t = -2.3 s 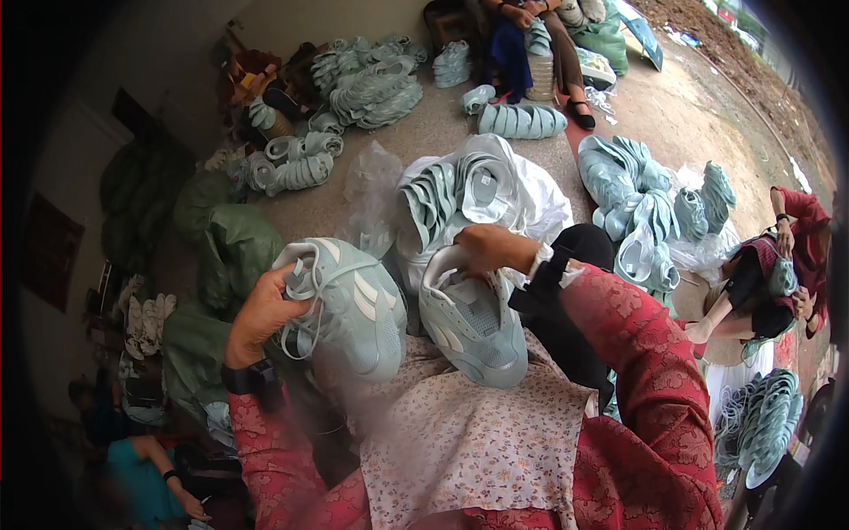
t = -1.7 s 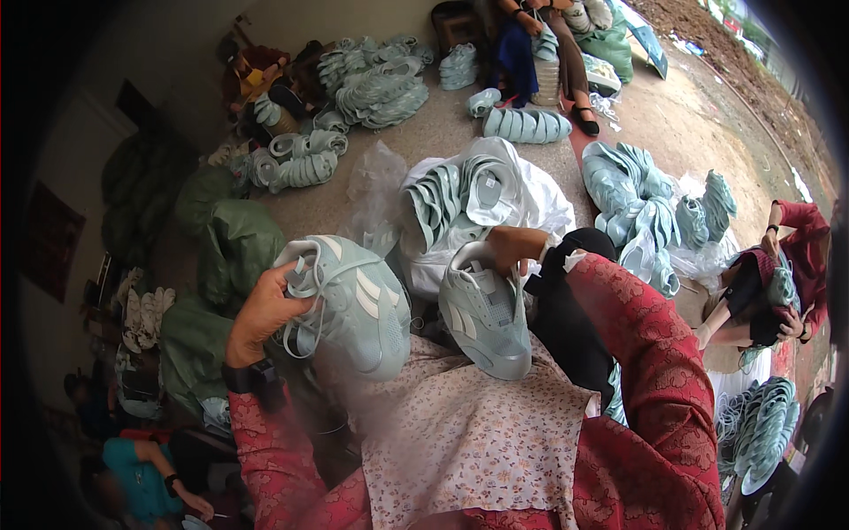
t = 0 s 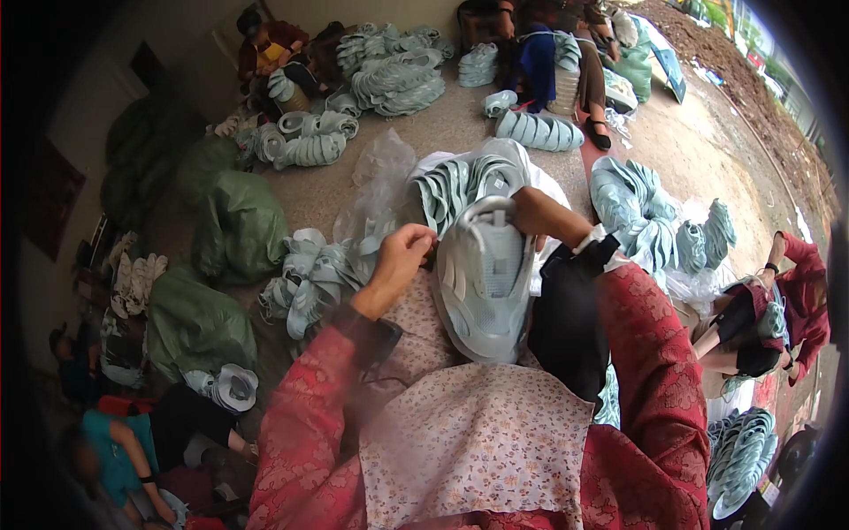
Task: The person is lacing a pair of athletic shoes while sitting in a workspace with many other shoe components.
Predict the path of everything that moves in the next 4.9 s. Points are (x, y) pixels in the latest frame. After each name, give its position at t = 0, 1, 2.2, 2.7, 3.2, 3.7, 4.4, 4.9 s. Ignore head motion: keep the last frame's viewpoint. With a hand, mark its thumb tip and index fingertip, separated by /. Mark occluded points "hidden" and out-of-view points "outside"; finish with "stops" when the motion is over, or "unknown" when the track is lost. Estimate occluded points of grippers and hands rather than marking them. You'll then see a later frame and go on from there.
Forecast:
light blue unlaced shoe upper: (486, 281) (483, 298) (487, 302) (486, 304) (484, 304) (477, 305) (480, 304) (485, 303)
bundle of light blue shoelaces: (608, 397) (608, 397) (608, 397) (608, 397) (620, 382) (633, 388) (674, 430) (618, 408)
left hand: (433, 240)/(435, 234) (463, 252)/(460, 224) (507, 276)/(502, 251) (506, 276)/(502, 249) (502, 278)/(495, 251) (495, 278)/(487, 251) (500, 278)/(491, 250) (505, 276)/(496, 249)
right hand: (515, 224)/(514, 227) (562, 230)/(544, 234) (635, 328)/(628, 336) (645, 368)/(648, 361) (596, 366)/(620, 361) (669, 380)/(662, 377) (695, 416)/(687, 407) (610, 395)/(608, 390)

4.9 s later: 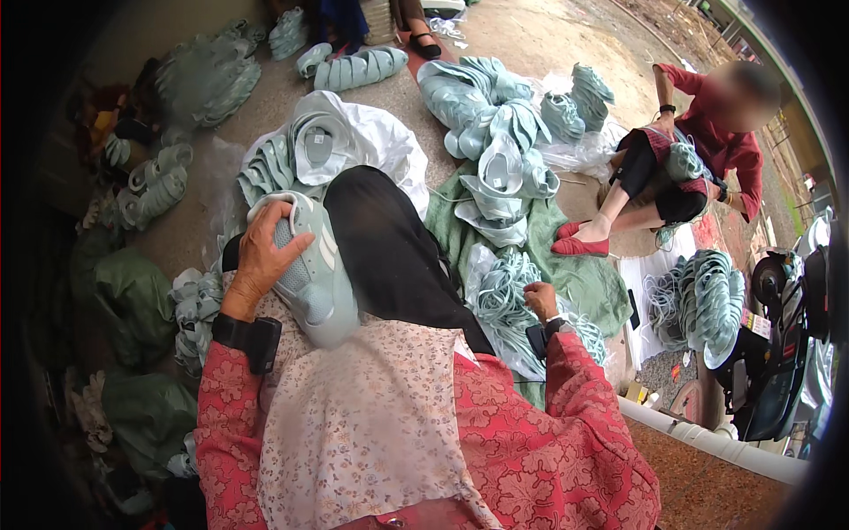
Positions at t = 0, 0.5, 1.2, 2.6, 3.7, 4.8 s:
bundle of light blue shoelaces: (528, 311) (555, 331) stops
single light blue shoelace: hidden hidden (558, 227) (353, 304) (353, 320) (353, 333)
left hand: (310, 237)/(290, 215) (312, 238)/(292, 214) (311, 239)/(293, 219) (202, 320)/(247, 307) (123, 336)/(129, 308) (113, 355)/(114, 341)
right hand: (527, 294)/(523, 290) (507, 296)/(504, 279) (584, 142)/(575, 126) (431, 314)/(428, 311) (547, 278)/(537, 280) (557, 259)/(541, 263)

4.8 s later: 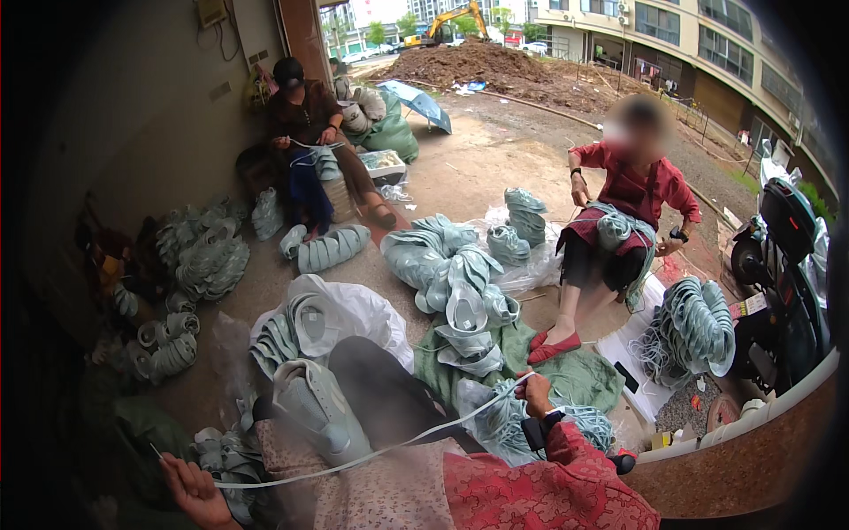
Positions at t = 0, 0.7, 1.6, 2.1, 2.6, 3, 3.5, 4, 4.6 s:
single light blue shoelace: (369, 457) (383, 451) (371, 443) (400, 465) (392, 470) (402, 471) (386, 477) (370, 479) (370, 476)
left hand: (165, 463)/(168, 452) (164, 465)/(168, 452) (155, 479)/(153, 462) (140, 500)/(140, 487) (145, 512)/(145, 504) (139, 527)/(136, 517) (209, 440)/(216, 444) (294, 390)/(302, 394) (294, 388)/(305, 393)
right hand: (529, 367)/(518, 375) (565, 327)/(549, 328) (562, 291)/(551, 285) (610, 324)/(609, 320) (681, 342)/(679, 346) (675, 353)/(670, 349) (554, 308)/(550, 310) (414, 420)/(398, 423) outside

